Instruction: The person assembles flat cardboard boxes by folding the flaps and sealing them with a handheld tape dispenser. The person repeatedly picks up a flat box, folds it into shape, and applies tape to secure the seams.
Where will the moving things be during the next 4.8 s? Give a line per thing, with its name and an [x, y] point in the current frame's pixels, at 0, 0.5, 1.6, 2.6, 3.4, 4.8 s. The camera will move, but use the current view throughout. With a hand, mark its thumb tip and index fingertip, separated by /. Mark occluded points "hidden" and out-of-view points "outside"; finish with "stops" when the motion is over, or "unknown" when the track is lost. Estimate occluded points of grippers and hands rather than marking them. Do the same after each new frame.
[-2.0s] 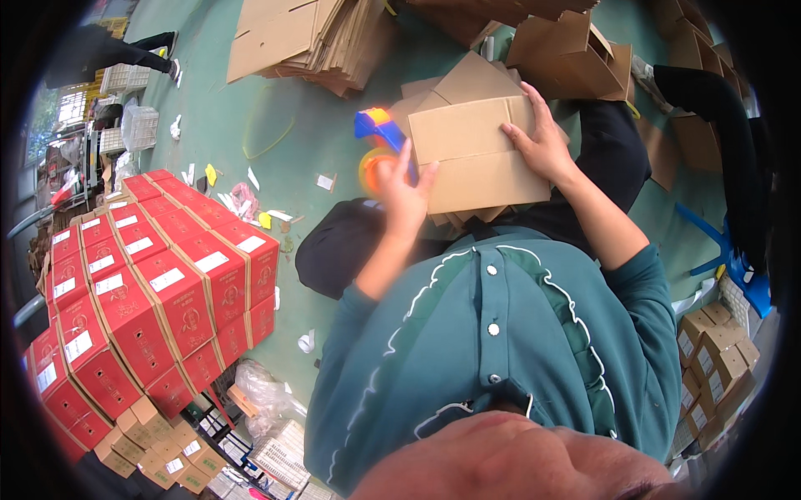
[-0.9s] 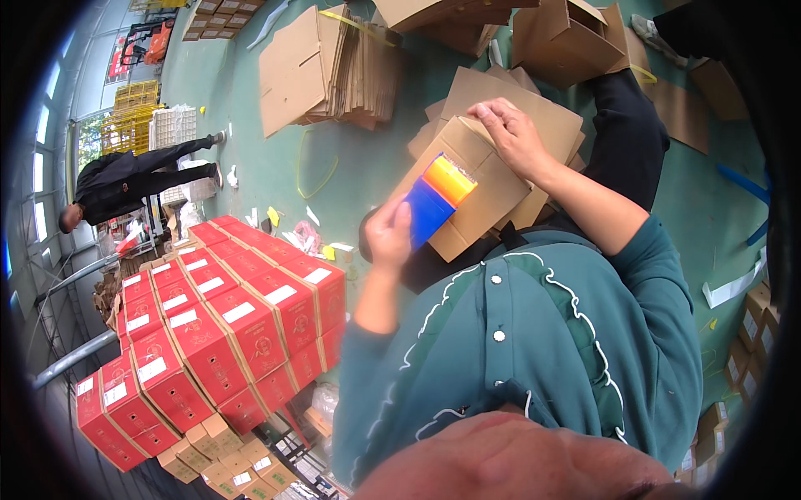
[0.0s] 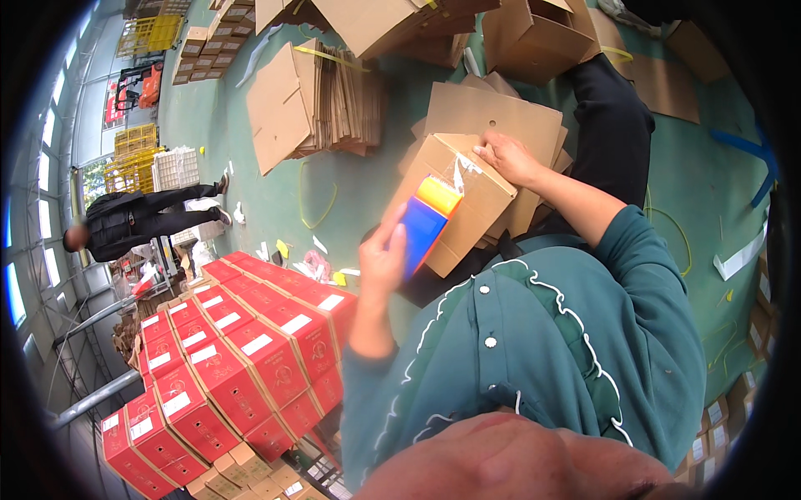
blue and orange tape dispenser: [425, 222] [452, 229] [435, 244] hidden [394, 197] [375, 209]
brown cardboard box: [456, 203] [476, 205] [500, 189] [479, 198] outside outside
brown cardboard box: [501, 119] [501, 119] [501, 119] [501, 119] [501, 119] [477, 158]
left hand: [404, 223]/[401, 202] [428, 231]/[431, 210] [424, 236]/[429, 231] [457, 251]/[449, 239] [386, 194]/[369, 178] [394, 249]/[387, 221]
right hand: [480, 145]/[490, 147] [420, 154]/[433, 154] [431, 224]/[398, 207] [489, 137]/[479, 139] [619, 11]/[609, 8] [489, 73]/[490, 81]

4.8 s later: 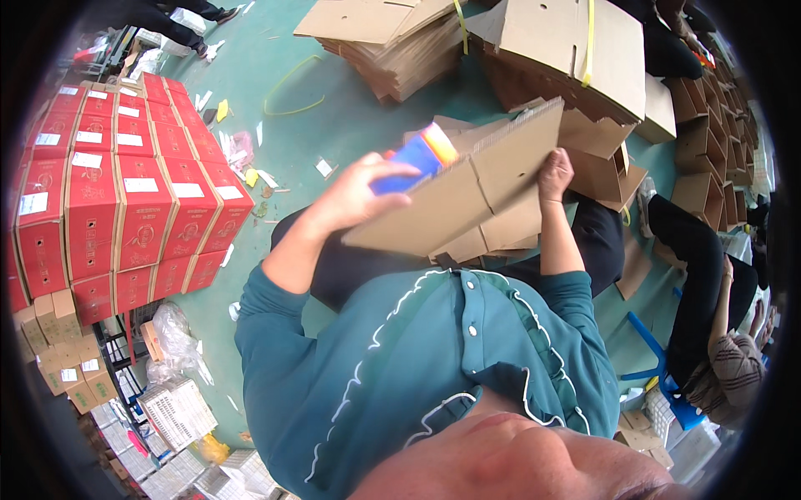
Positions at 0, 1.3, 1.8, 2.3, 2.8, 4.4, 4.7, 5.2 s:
blue and orange tape dispenser: [416, 160] [379, 121] [388, 125] [405, 143] [417, 125] [381, 111] [423, 171] [420, 196]
brown cardboard box: [469, 185] [451, 198] [461, 219] [470, 222] [464, 212] [462, 208] [431, 216] [442, 208]
left hand: [407, 206]/[410, 177] [395, 154]/[389, 125] [423, 188]/[408, 139] [408, 172]/[409, 151] [427, 193]/[426, 133] [369, 152]/[367, 113] [380, 150]/[398, 149] [388, 179]/[396, 176]
right hand: [553, 151]/[542, 153] [505, 215]/[523, 151] [487, 201]/[519, 165] [510, 219]/[488, 202] [502, 217]/[485, 178] [499, 198]/[513, 162] [461, 185]/[472, 146] [472, 179]/[468, 153]

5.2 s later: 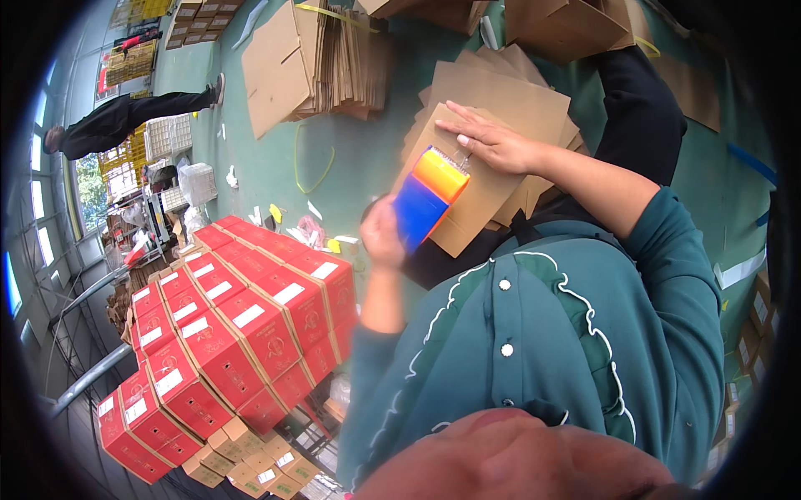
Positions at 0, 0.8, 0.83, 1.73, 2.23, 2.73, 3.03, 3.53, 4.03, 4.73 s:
blue and orange tape dispenser: [428, 197] [430, 197] [430, 199] [457, 204] [394, 266] [433, 230] [437, 227] [468, 230] hidden hidden
brown cardboard box: [466, 185] [472, 180] [472, 180] [483, 180] [460, 207] [421, 214] [411, 236] [428, 263] [442, 225] [489, 180]
left hand: [387, 208]/[397, 197] [395, 208]/[397, 184] [394, 209]/[394, 185] [424, 210]/[432, 191] [380, 275]/[382, 253] [420, 229]/[426, 220] [422, 212]/[427, 218] [456, 220]/[455, 222] [457, 217]/[441, 176] [453, 215]/[459, 189]
right hand: [460, 145]/[440, 123] [475, 111]/[479, 114] [483, 102]/[488, 105] [448, 91]/[459, 107] [418, 220]/[431, 204] [421, 210]/[430, 198] [417, 203]/[407, 191] [409, 181]/[389, 177] [453, 134]/[432, 102] [572, 105]/[549, 118]

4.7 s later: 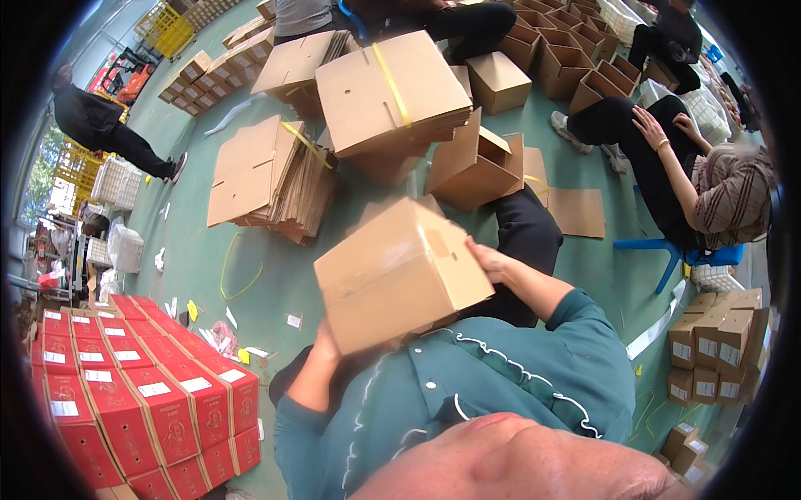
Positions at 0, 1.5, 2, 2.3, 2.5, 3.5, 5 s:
blue and orange tape dispenser: hidden [263, 312] [280, 287] [281, 280] [281, 276] [309, 308] [337, 220]
brown cardboard box: [398, 272] [562, 118] stops
brown cardboard box: hidden [348, 236] [372, 257] [375, 245] [382, 262] [393, 282] [380, 288]
left hand: [368, 313]/[373, 296] [270, 318]/[258, 312] [291, 297]/[290, 290] [305, 293]/[302, 286] [310, 303]/[303, 292] [340, 340]/[319, 313] [351, 255]/[351, 240]
right hand: [465, 235]/[448, 248] [419, 210]/[436, 215] [429, 237]/[424, 232] [436, 222]/[430, 211] [436, 193]/[433, 176] [423, 227]/[427, 186] [421, 302]/[419, 258]

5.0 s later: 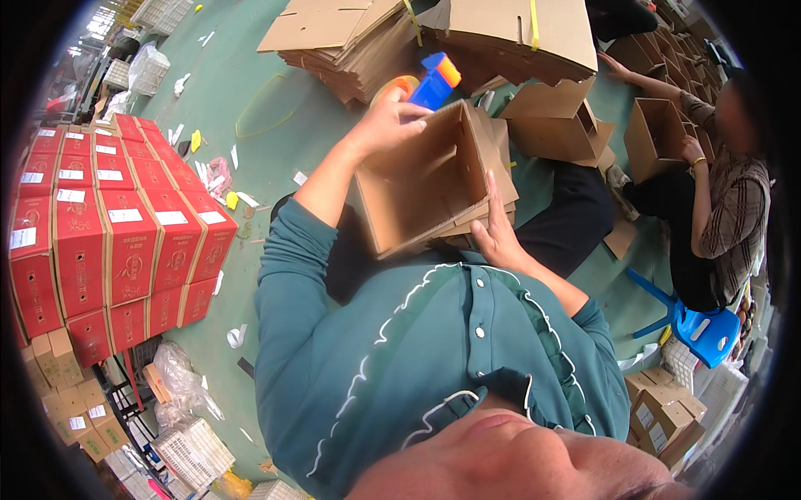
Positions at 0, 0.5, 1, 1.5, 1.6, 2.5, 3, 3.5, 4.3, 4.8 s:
blue and orange tape dispenser: [425, 87] [437, 103] [299, 131] [364, 121] [370, 121] [353, 120] [367, 133] [370, 150] [383, 138] [378, 135]
brown cardboard box: [425, 179] [421, 199] [392, 202] [420, 191] [420, 194] [441, 180] [447, 175] [448, 188] [447, 172] [451, 191]
left hand: [423, 129]/[428, 115] [420, 134]/[423, 123] [309, 146]/[306, 133] [380, 168]/[371, 132] [383, 168]/[380, 138] [381, 170]/[357, 125] [391, 182]/[373, 134] [417, 199]/[400, 157] [413, 177]/[413, 153] [410, 157]/[405, 144]
right hand: [475, 213]/[493, 168] [451, 174]/[446, 146] [435, 185]/[423, 164] [462, 154]/[457, 141] [463, 151]/[458, 142] [455, 165]/[482, 131] [458, 162]/[477, 139] [486, 187]/[491, 160] [492, 193]/[488, 175] [463, 193]/[478, 185]

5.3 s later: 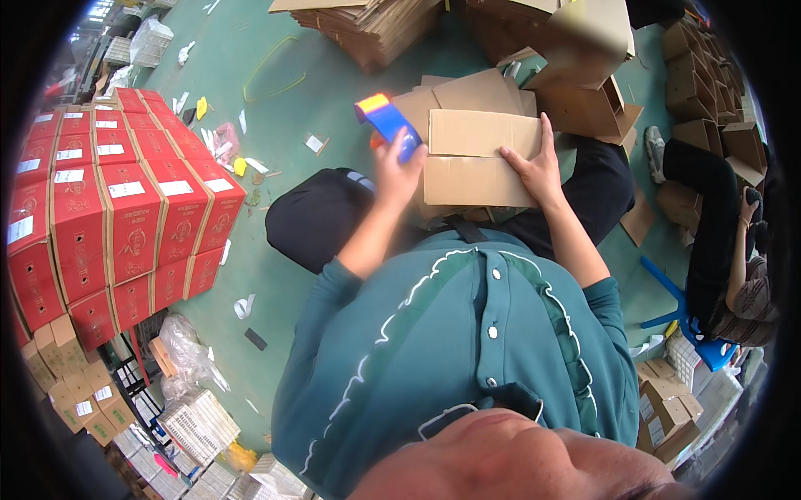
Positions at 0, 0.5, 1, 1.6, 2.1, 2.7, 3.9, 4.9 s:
blue and orange tape dispenser: [389, 127] [376, 138] [390, 147] [393, 157] [392, 155] [392, 121] [476, 94] [453, 145]
brown cardboard box: [483, 157] [467, 150] [479, 162] [483, 178] [475, 184] stops
left hand: [429, 151]/[409, 129] [446, 170]/[410, 143] [455, 188]/[415, 147] [462, 198]/[418, 155] [435, 187]/[406, 151] [436, 161]/[413, 132] [482, 123]/[480, 116] [411, 111]/[422, 120]
right hand: [501, 152]/[543, 115] [481, 126]/[494, 93] [435, 138]/[436, 120] [438, 164]/[436, 137] [435, 160]/[423, 138] [496, 148]/[504, 118] [497, 156]/[502, 119] [491, 145]/[496, 119]

